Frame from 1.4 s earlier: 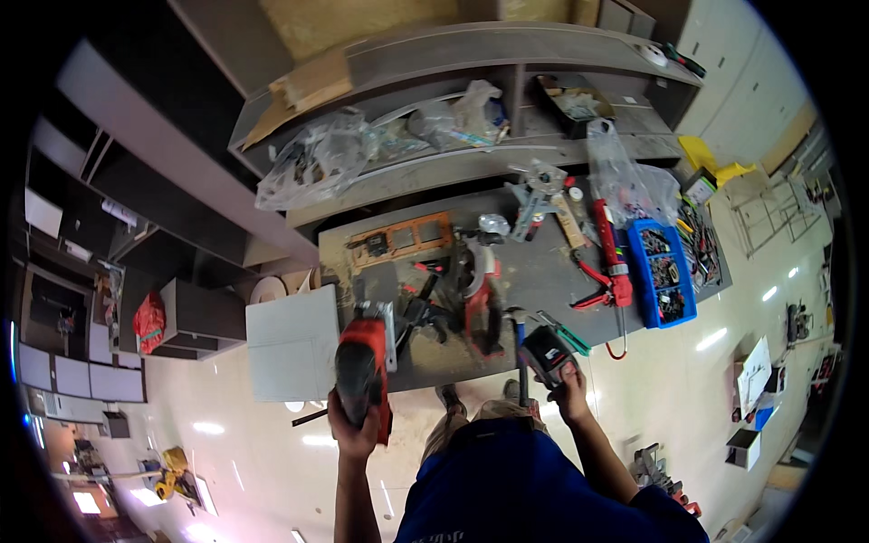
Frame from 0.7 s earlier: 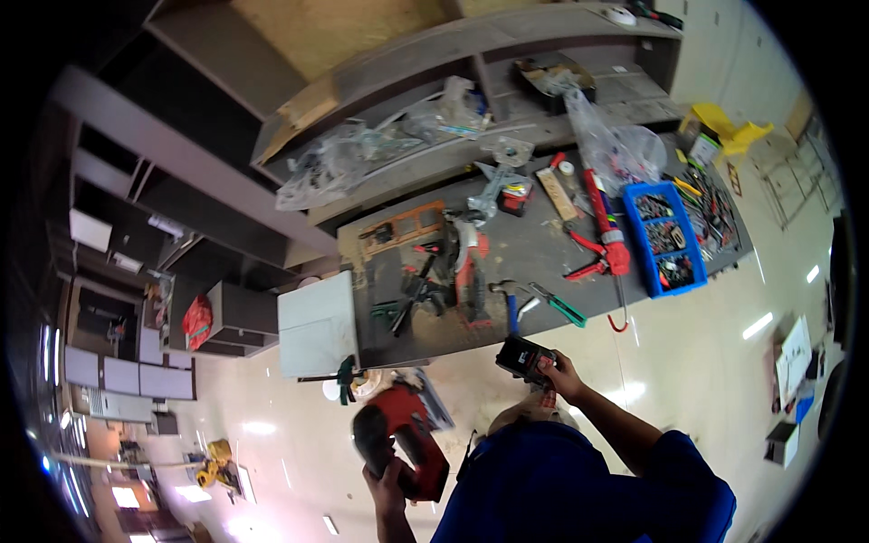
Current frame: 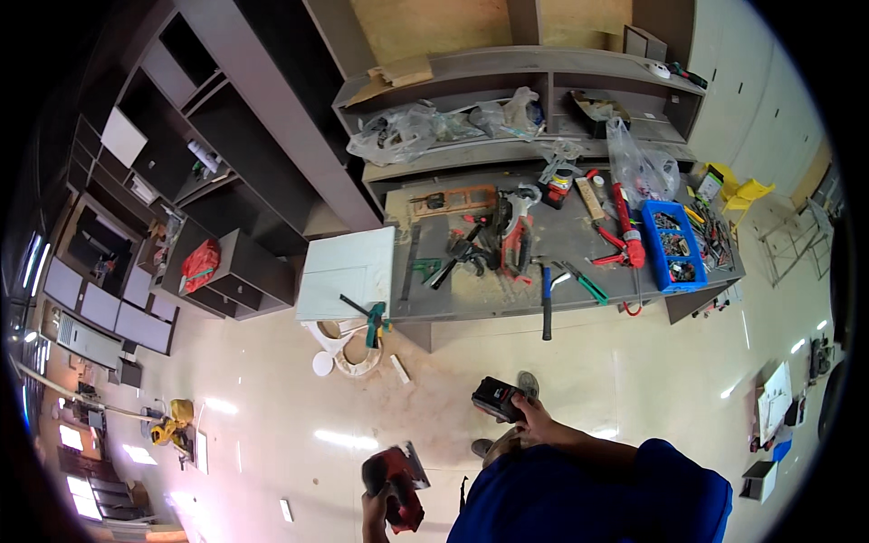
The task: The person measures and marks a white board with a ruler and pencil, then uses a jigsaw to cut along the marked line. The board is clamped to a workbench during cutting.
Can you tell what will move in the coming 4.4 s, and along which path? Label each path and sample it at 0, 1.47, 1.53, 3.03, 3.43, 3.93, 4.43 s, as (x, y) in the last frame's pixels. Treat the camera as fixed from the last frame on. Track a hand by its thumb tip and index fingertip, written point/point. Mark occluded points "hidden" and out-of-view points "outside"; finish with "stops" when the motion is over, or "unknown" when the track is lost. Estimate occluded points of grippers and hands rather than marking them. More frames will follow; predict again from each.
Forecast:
red and black cordless jigsaw: (395, 483) (313, 480) (313, 471) (100, 367) (89, 358) (86, 355) (102, 335)
black and red battery pack: (498, 399) (359, 312) (354, 308) (202, 369) (220, 350) (223, 339) (227, 325)
left hand: (389, 485)/(392, 487) (296, 517)/(298, 517) (296, 512)/(299, 513) (111, 426)/(99, 406) (115, 425)/(94, 404) (124, 438)/(118, 421) (121, 416)/(97, 384)
right hand: (516, 397)/(507, 402) (369, 287)/(359, 296) (364, 282)/(359, 291) (221, 398)/(209, 340) (234, 395)/(223, 328) (224, 387)/(228, 314) (253, 381)/(244, 306)

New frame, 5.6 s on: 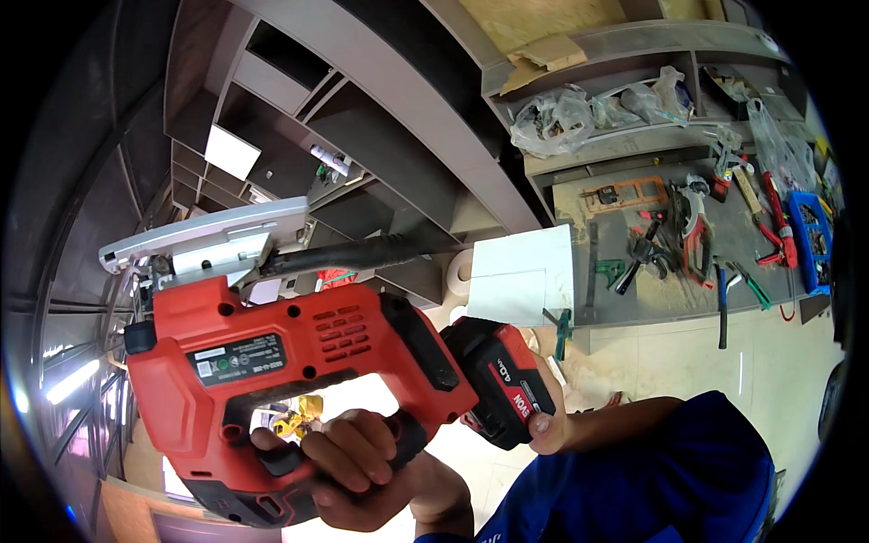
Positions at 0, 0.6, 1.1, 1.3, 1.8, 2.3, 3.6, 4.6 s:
red and black cordless jigsaw: (278, 356) (288, 364) (296, 413) (281, 432) (480, 436) outside (533, 353) (538, 356)
black and red battery pack: (500, 380) (497, 384) (470, 357) (418, 382) (469, 489) hidden hidden hidden
left hand: (309, 492)/(255, 424) (323, 494)/(274, 433) outside/(393, 523) outside/(377, 525) (479, 440)/(476, 447) outside (528, 379)/(528, 377) (531, 378)/(531, 372)
right hand: (545, 419)/(496, 337) (545, 407)/(480, 348) (514, 359)/(457, 315) (461, 390)/(417, 366) (587, 411)/(586, 406) (712, 480)/(712, 487) (610, 346)/(609, 348) (560, 271)/(552, 265)

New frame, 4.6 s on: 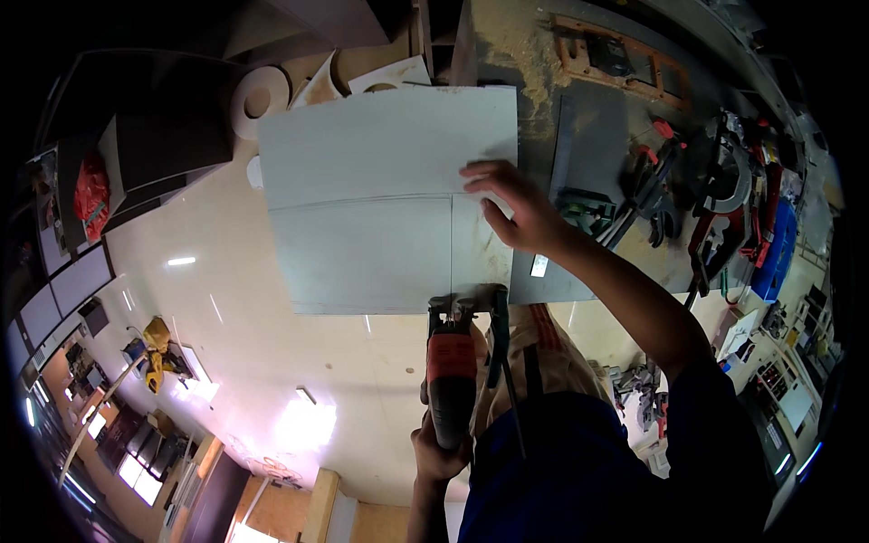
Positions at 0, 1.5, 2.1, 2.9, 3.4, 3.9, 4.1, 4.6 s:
left hand: (461, 428)/(453, 409) (469, 433)/(456, 403) (470, 435)/(459, 406) (465, 431)/(460, 428) stops
right hand: (490, 203)/(474, 192) (474, 186)/(458, 170) stops

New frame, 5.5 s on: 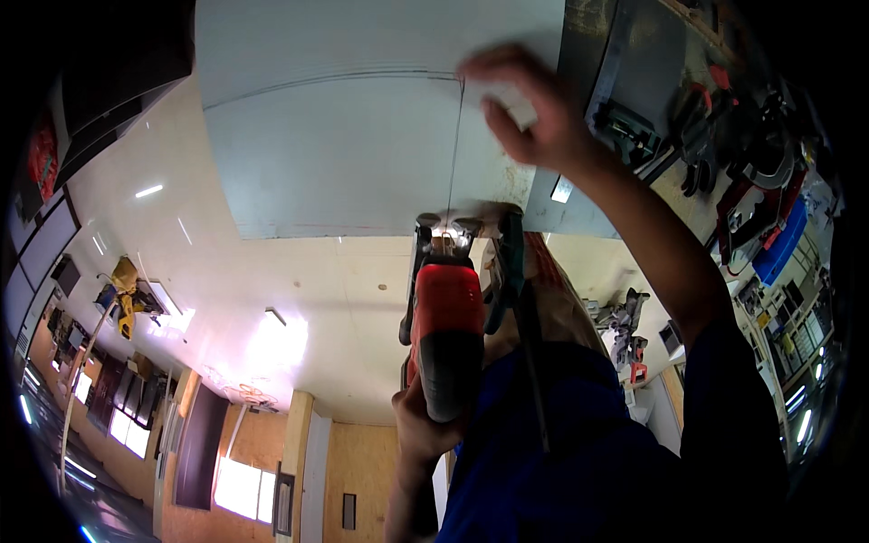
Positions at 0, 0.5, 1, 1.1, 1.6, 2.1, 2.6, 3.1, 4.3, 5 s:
right hand: (491, 110)/(473, 91) (457, 354)/(414, 380) (454, 347)/(417, 375) (454, 347)/(417, 376) (456, 345)/(417, 374) (458, 343)/(417, 376) (458, 344)/(418, 375) (455, 348)/(420, 370) (457, 343)/(419, 370) (457, 337)/(418, 370)

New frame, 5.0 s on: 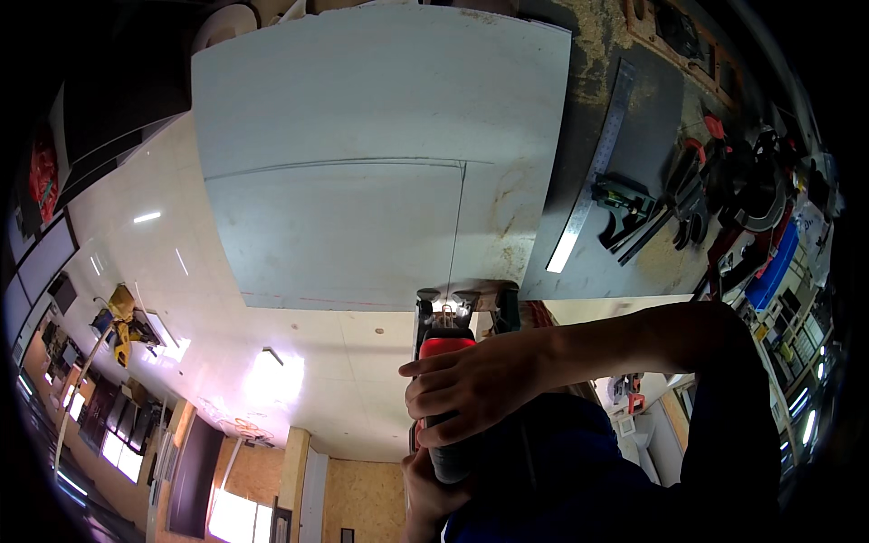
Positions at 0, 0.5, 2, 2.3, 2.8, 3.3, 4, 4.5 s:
left hand: (473, 453)/(455, 434) (473, 454)/(453, 435) (470, 455)/(454, 443) (471, 457)/(453, 446) (472, 457)/(458, 452) (475, 462)/(461, 449) (468, 461)/(453, 439) (475, 463)/(457, 443)

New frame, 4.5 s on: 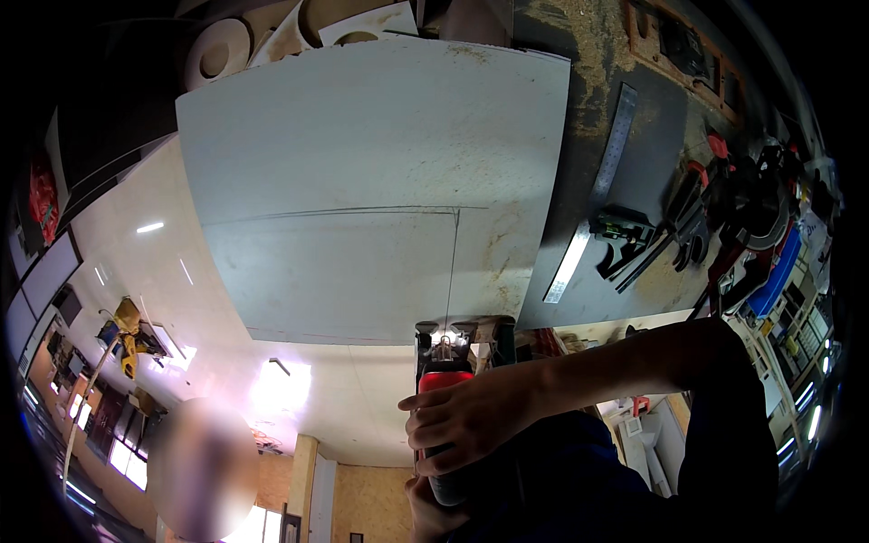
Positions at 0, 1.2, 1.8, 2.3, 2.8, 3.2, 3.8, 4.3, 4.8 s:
left hand: (475, 483)/(458, 464) (477, 481)/(465, 466) (475, 480)/(460, 456) (473, 482)/(461, 462) (472, 480)/(455, 449) stops

